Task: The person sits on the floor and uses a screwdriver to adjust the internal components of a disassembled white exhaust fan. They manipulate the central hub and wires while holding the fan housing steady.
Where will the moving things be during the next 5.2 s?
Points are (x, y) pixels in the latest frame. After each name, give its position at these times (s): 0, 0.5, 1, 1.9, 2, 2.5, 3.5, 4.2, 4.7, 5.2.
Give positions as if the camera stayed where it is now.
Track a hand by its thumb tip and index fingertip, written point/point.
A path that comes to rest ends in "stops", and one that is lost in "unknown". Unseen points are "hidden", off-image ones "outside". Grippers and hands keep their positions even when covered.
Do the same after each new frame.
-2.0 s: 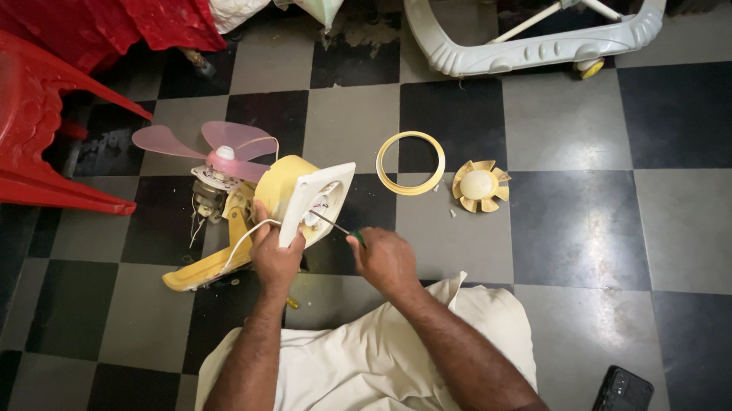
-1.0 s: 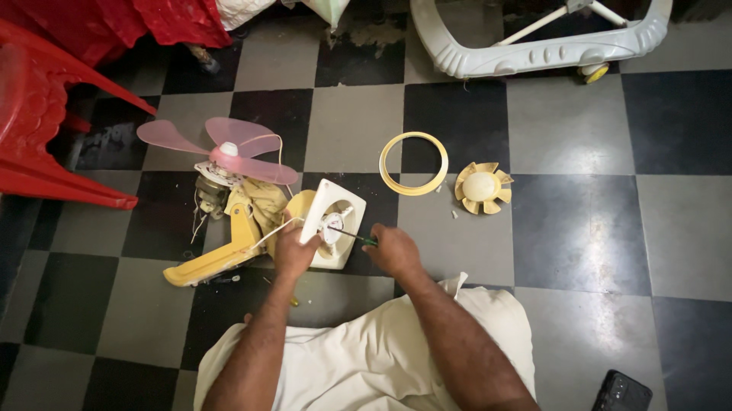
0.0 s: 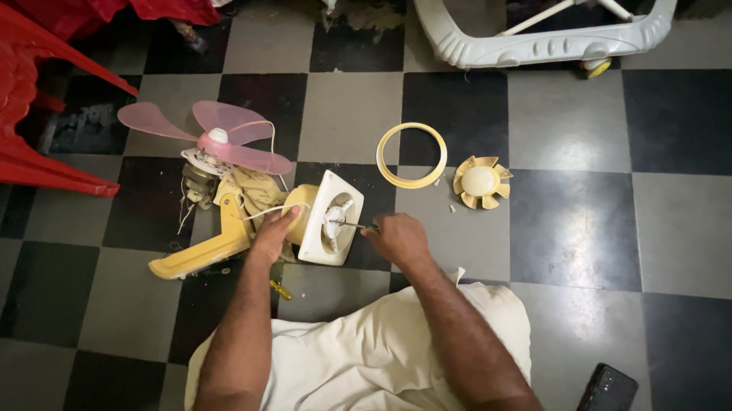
right hand: (365, 234)/(378, 230) (364, 238)/(376, 224) (364, 232)/(377, 226) (362, 233)/(378, 235) (362, 237)/(377, 230) (366, 236)/(381, 227) (378, 242)/(362, 225) (365, 234)/(377, 230) (368, 227)/(385, 229) (368, 231)/(383, 229)

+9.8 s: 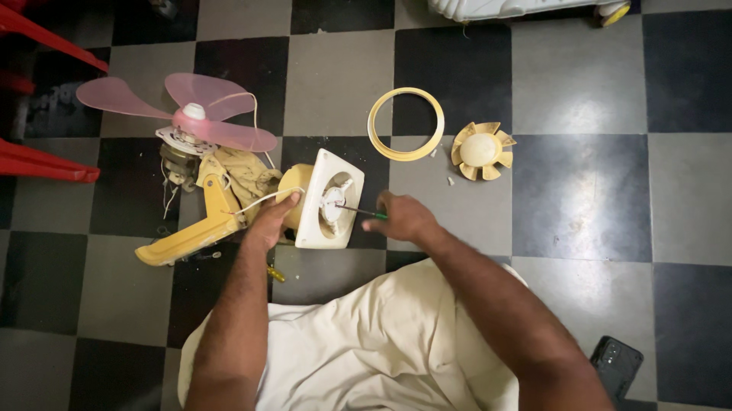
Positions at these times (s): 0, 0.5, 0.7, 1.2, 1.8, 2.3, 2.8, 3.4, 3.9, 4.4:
right hand: (370, 221)/(384, 211) (376, 217)/(388, 208) (372, 214)/(387, 212) (371, 216)/(384, 207) (370, 221)/(384, 212) (370, 217)/(382, 207) (375, 212)/(387, 208) (381, 219)/(362, 206) stops

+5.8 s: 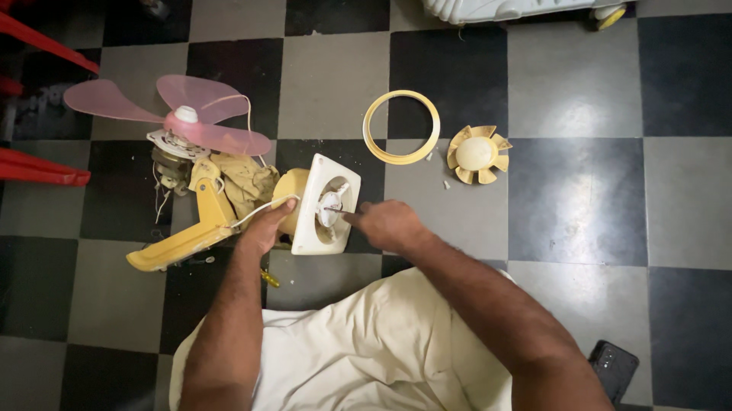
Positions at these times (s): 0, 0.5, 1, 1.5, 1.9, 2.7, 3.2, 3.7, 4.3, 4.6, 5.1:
white and yellow exhaust fan housing: (319, 203) (319, 204) (320, 207) (322, 208) (326, 205) (337, 201) (351, 219) (348, 220) (343, 214) (347, 218) (345, 220)
green-handled screwdriver: (358, 216) (357, 217) (428, 205) (400, 199) (412, 197) stops
left hand: (293, 202)/(295, 194) (294, 202)/(297, 195) (295, 202)/(294, 194) (299, 204)/(286, 210) (299, 201)/(278, 211) (300, 217)/(308, 214) (322, 239)/(329, 241) (327, 242)/(321, 239) (322, 205)/(324, 209) (344, 201)/(339, 216) (340, 212)/(343, 219)
right hand: (368, 225)/(345, 215) (362, 221)/(344, 217) (429, 214)/(433, 211) (406, 200)/(405, 197) (381, 188)/(387, 185) (377, 188)/(375, 191) (375, 196)/(379, 198) (368, 199)/(371, 194) (368, 201)/(368, 196) (357, 208)/(357, 204) (354, 215)/(355, 215)

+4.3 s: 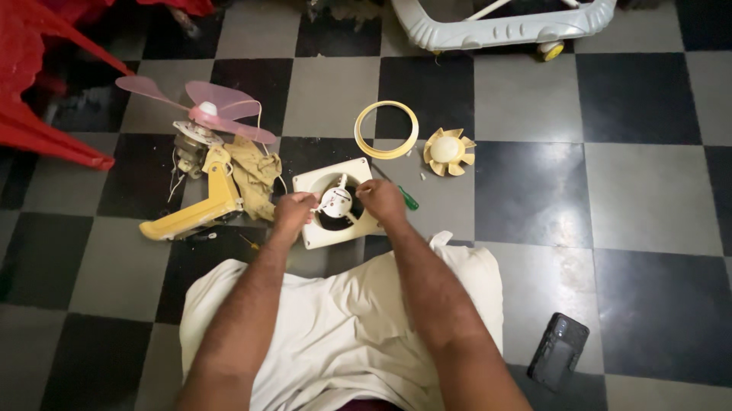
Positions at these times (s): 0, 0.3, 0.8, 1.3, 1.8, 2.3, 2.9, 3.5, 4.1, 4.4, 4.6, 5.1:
left hand: (317, 196)/(318, 201) (337, 193)/(332, 208) (333, 204)/(336, 211) (335, 207)/(336, 209) (334, 198)/(333, 192) (337, 204)/(335, 201) (335, 202)/(336, 206) (339, 202)/(335, 206) (337, 208)/(335, 205) (322, 200)/(323, 195) (328, 215)/(328, 204) (325, 210)/(324, 208)
right hand: (360, 193)/(360, 188) (349, 197)/(349, 195) (347, 205)/(347, 205) (349, 206)/(347, 205) (345, 202)/(345, 200) (347, 200)/(347, 197) (348, 198)/(347, 198) (345, 205)/(348, 199) (349, 202)/(352, 197) (349, 201)/(353, 197) (347, 205)/(351, 198) (348, 213)/(345, 212)

